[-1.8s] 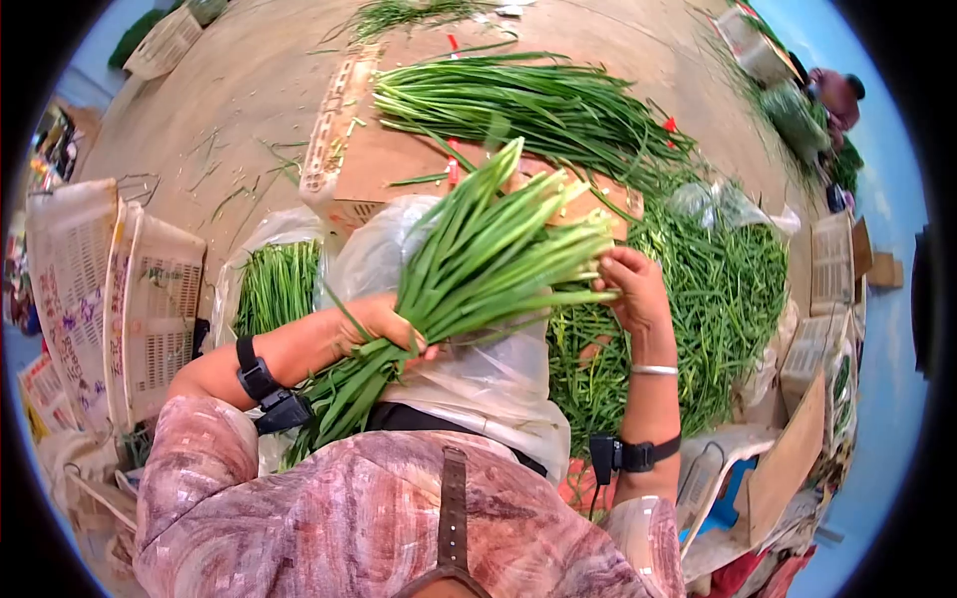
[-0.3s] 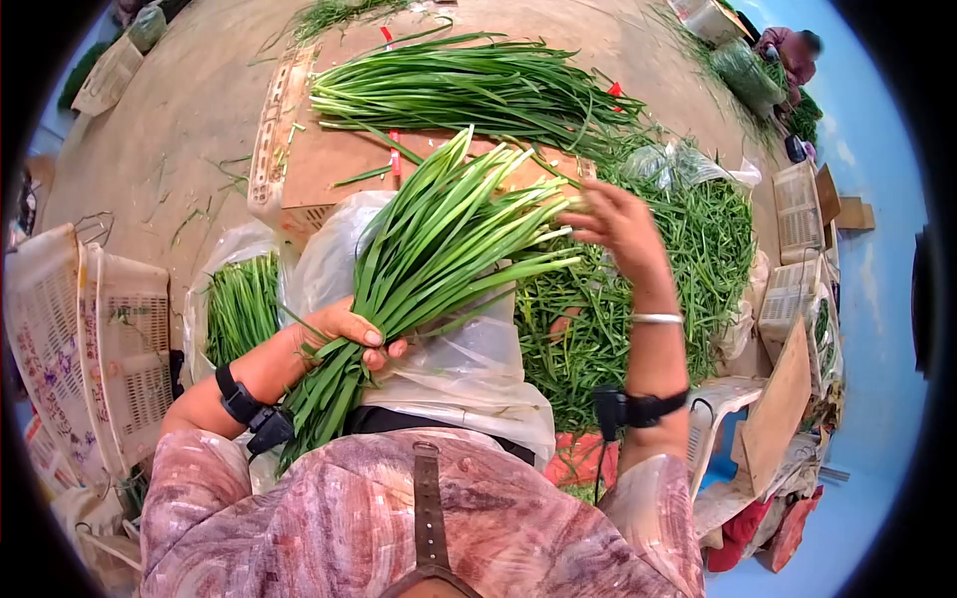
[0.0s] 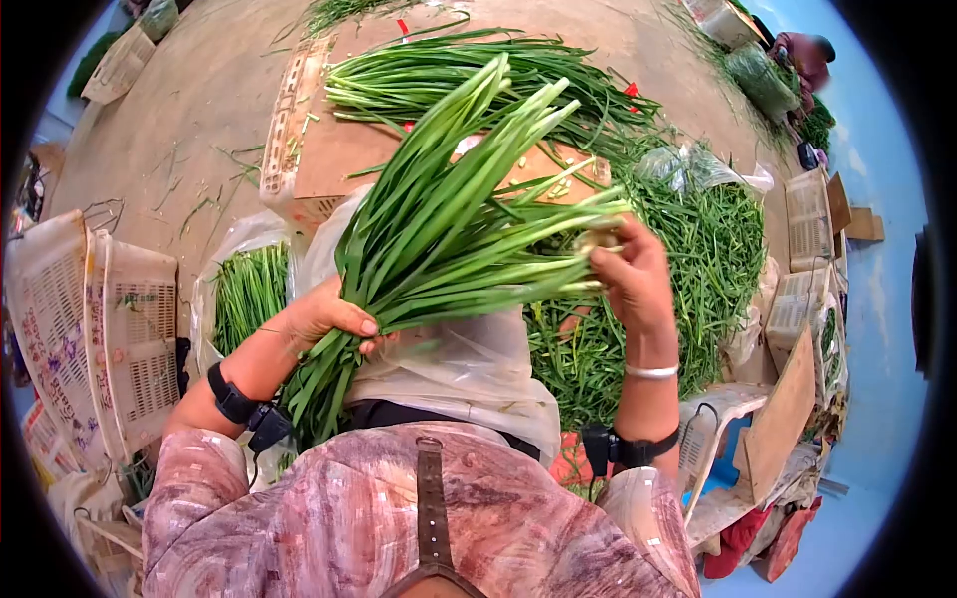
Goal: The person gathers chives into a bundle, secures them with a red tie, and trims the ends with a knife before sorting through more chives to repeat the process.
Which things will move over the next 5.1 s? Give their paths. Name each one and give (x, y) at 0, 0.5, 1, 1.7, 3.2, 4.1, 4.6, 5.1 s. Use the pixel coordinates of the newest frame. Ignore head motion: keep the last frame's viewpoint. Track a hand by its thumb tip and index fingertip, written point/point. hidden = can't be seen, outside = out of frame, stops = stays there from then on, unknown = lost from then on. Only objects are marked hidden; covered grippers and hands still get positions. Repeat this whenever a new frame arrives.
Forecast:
handful of green chives: (426, 239) (418, 265) (432, 273) (435, 279) (412, 257) (404, 266) (400, 252) (359, 300)
left hand: (375, 327)/(405, 297) (380, 320)/(408, 302) (381, 336)/(412, 311) (394, 348)/(422, 306) (374, 326)/(393, 288) (364, 322)/(408, 306) (355, 308)/(394, 334) (347, 265)/(395, 335)
right hand: (586, 246)/(585, 222) (553, 215)/(556, 193) (583, 244)/(580, 246) (673, 232)/(688, 216) (630, 249)/(627, 243) (608, 193)/(621, 155) (374, 308)/(334, 263) (372, 278)/(338, 255)

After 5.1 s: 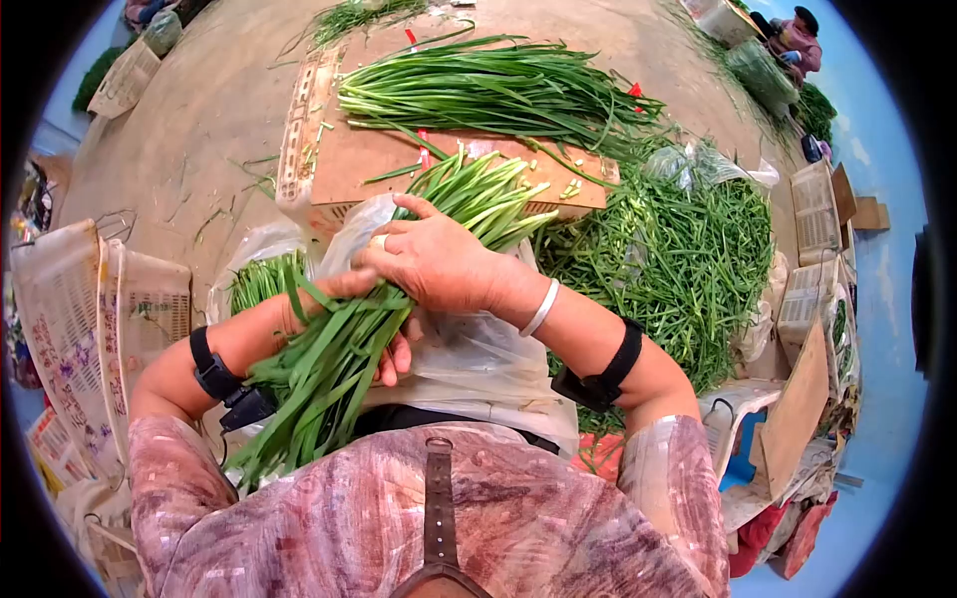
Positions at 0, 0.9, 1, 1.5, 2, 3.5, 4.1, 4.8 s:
handful of green chives: (381, 299) (739, 159) (745, 174) (764, 216) (766, 208) (540, 73) (506, 89) (509, 91)
left hand: (371, 264)/(416, 333) (539, 143)/(546, 132) (597, 181)/(603, 157) (574, 188)/(586, 183) (649, 213)/(643, 191) (524, 176)/(537, 169) (500, 151)/(530, 157) (524, 165)/(531, 173)
right hand: (393, 278)/(359, 256) (799, 166)/(800, 152) (799, 184)/(801, 168) (814, 221)/(815, 202) (821, 216)/(823, 191) (565, 32)/(547, 32) (558, 122)/(558, 135) (644, 157)/(654, 158)

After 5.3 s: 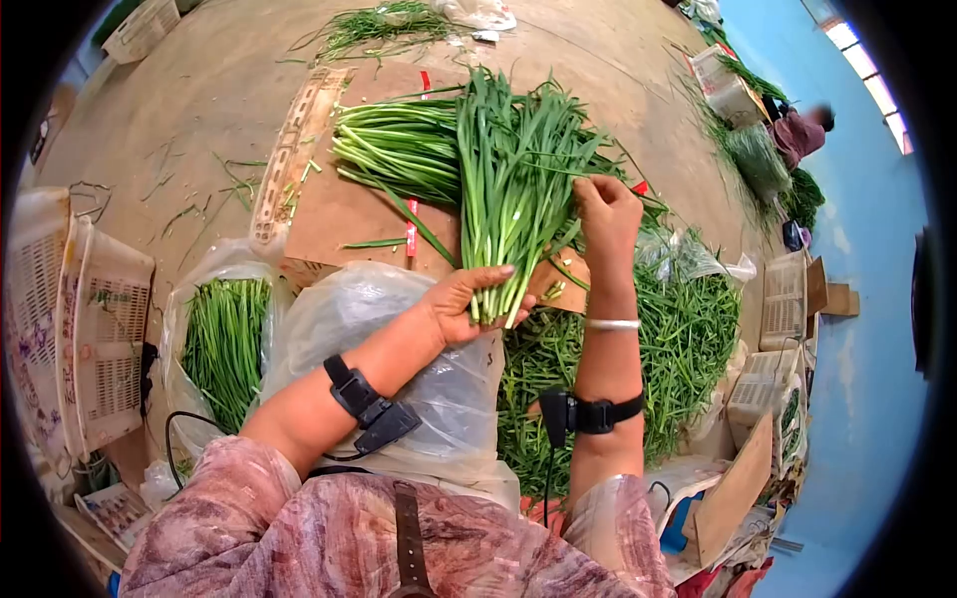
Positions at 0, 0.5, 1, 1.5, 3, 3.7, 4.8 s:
left hand: (505, 265)/(522, 274) (508, 274)/(526, 272) (509, 282)/(535, 278) (517, 287)/(525, 282) (511, 279)/(541, 283) (518, 271)/(519, 267) (486, 244)/(515, 257)
right hand: (577, 176)/(575, 179) (592, 192)/(592, 186) (609, 242)/(623, 227) (537, 274)/(539, 287) (598, 305)/(601, 295) (531, 244)/(526, 233) (547, 250)/(547, 234)

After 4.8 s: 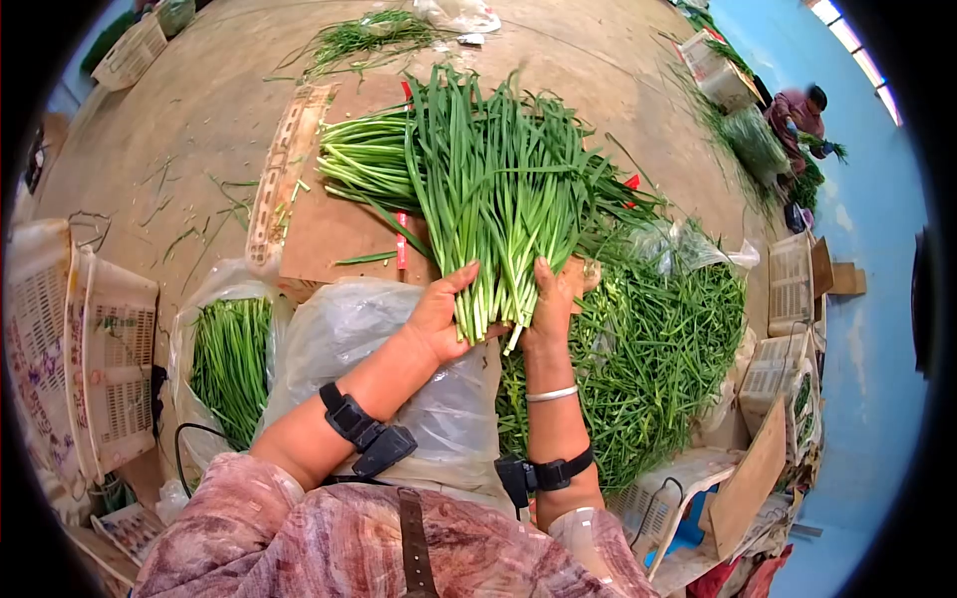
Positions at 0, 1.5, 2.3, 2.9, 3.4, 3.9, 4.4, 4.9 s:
handful of green chives: (493, 194) (477, 169) (462, 183) (472, 194) (469, 194) (473, 189) (517, 190) (540, 224)
left hand: (473, 253)/(505, 263) (450, 242)/(496, 246) (461, 255)/(486, 258) (465, 255)/(503, 255) (472, 253)/(504, 251) (471, 256)/(494, 258) (533, 286)/(527, 263) (526, 303)/(528, 292)
right hand: (536, 253)/(537, 237) (425, 291)/(467, 226) (487, 239)/(506, 210) (520, 234)/(525, 221) (514, 272)/(515, 254) (581, 320)/(576, 311) (537, 277)/(535, 249) (538, 260)/(525, 255)

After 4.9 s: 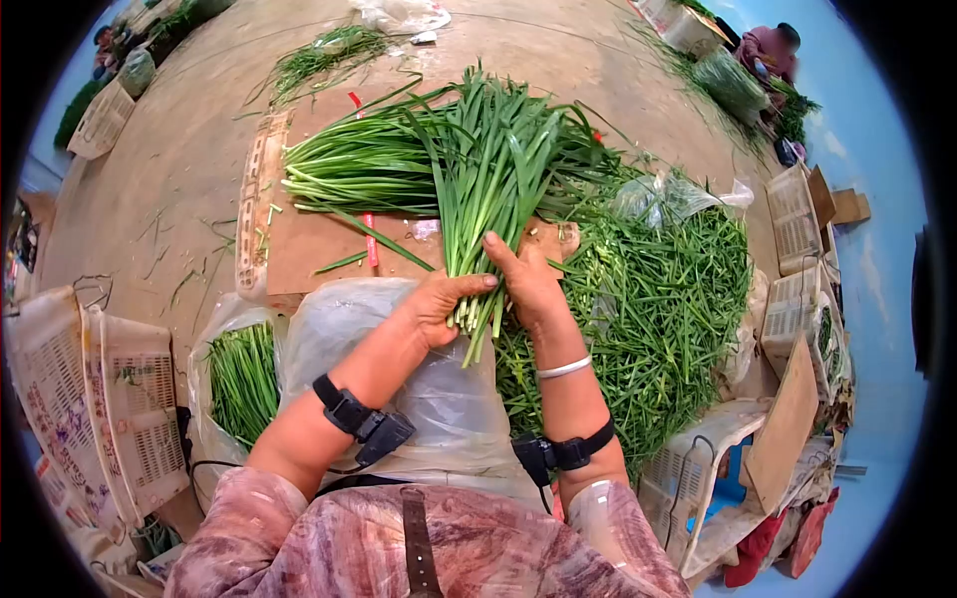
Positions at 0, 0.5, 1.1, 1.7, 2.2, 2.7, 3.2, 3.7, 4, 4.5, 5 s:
handful of green chives: (490, 194) (488, 190) (489, 192) (513, 183) (529, 210) (524, 211) (550, 213) (696, 188) (644, 75) (529, 110) (705, 146)
left hand: (491, 274)/(495, 263) (498, 273)/(504, 266) (505, 270)/(512, 274) (494, 299)/(471, 256) (515, 338)/(500, 295) (503, 292)/(500, 263) (348, 167)/(346, 172) (311, 143)/(314, 117) (565, 152)/(549, 100) (509, 201)/(511, 137) (664, 215)/(619, 95)
right hand: (492, 229)/(484, 228) (519, 261)/(529, 261) (534, 313)/(537, 308) (502, 257)/(496, 238) (518, 269)/(502, 248) (509, 267)/(499, 247) (545, 263)/(527, 250) (689, 255)/(667, 218) (568, 165)/(582, 117) (467, 223)/(484, 180) (569, 184)/(595, 143)

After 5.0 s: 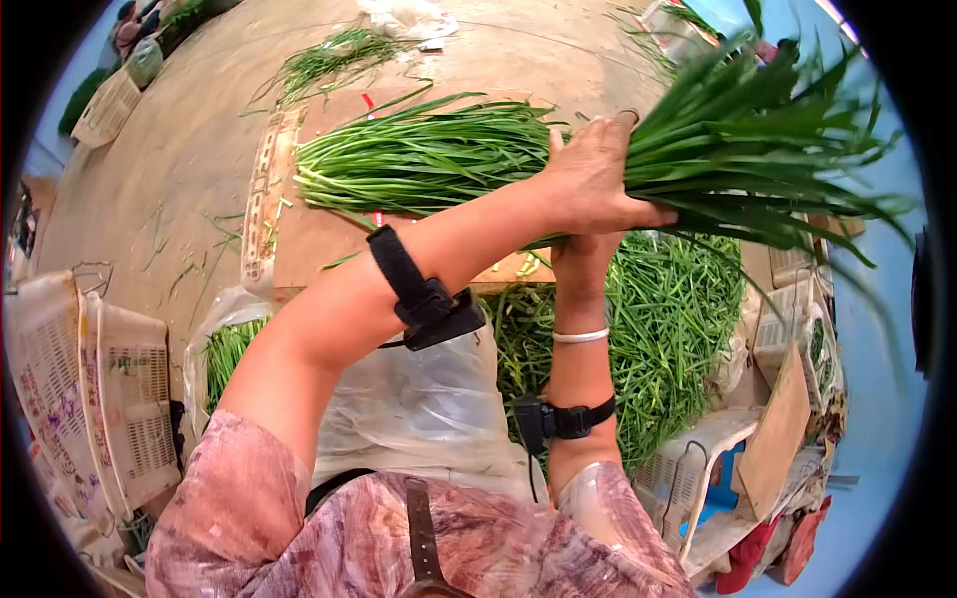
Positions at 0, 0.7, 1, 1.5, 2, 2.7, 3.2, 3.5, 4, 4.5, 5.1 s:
handful of green chives: (703, 157) (675, 273) (676, 312) (624, 334) (443, 328) (392, 93) (385, 140) hidden hidden hidden hidden
large stack of green chives: (434, 154) (434, 154) (434, 154) (434, 154) (434, 154) (434, 154) (434, 154) (364, 144) (381, 144) (388, 151) (402, 142)
left hand: (664, 219)/(625, 108) (572, 311)/(588, 250) (561, 269)/(577, 253) (586, 300)/(589, 288) (406, 292)/(408, 280) (280, 167)/(261, 135) (337, 211)/(345, 194) (351, 190)/(346, 113) (363, 193)/(349, 113) (360, 190)/(352, 112) (357, 193)/(359, 138)
right hand: (578, 188)/(602, 152) (641, 291)/(631, 249) (709, 361)/(696, 342) (598, 374)/(681, 279) (431, 361)/(463, 266) (410, 104)/(389, 76) (380, 148)/(361, 125) (375, 145)/(367, 128) (365, 114)/(358, 112) (369, 134)/(380, 139) (505, 117)/(505, 109)

